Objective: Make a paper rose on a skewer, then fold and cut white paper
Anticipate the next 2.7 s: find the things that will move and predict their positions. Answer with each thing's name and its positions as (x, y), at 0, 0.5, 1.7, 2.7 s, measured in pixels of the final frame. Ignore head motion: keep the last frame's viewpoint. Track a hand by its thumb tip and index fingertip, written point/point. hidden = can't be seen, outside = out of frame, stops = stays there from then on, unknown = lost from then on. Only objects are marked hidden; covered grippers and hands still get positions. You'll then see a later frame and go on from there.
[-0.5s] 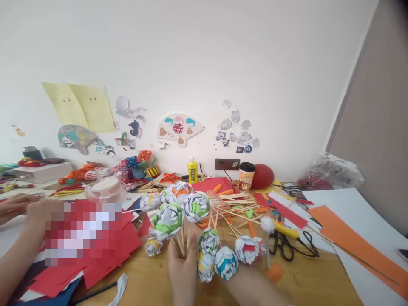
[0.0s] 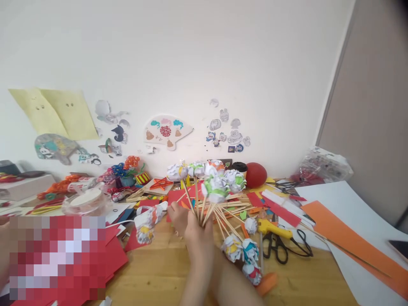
large bunch of paper roses on skewers: (205, 185) (130, 202) (158, 235) hidden
yellow and white paper rose on a skewer: (145, 235) (192, 178) (191, 208) hidden
left hand: (207, 213)/(204, 220) (166, 219)/(161, 226) (184, 221)/(184, 225) unknown

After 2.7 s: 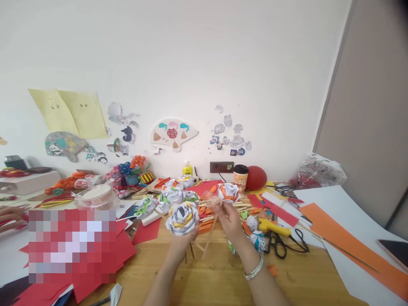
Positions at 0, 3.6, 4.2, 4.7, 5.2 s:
small bunch of paper roses on skewers: (253, 239) (245, 243) (232, 219) (248, 156) (249, 142)
yellow and white paper rose on a skewer: hidden (190, 222) (186, 214) (190, 210) (192, 207)
red and white paper rose on a skewer: (250, 252) (250, 252) (229, 220) hidden hidden
right hand: (215, 205)/(212, 213) (226, 221)/(221, 227) (220, 209)/(217, 209) (229, 170)/(229, 180) (236, 151)/(236, 159)

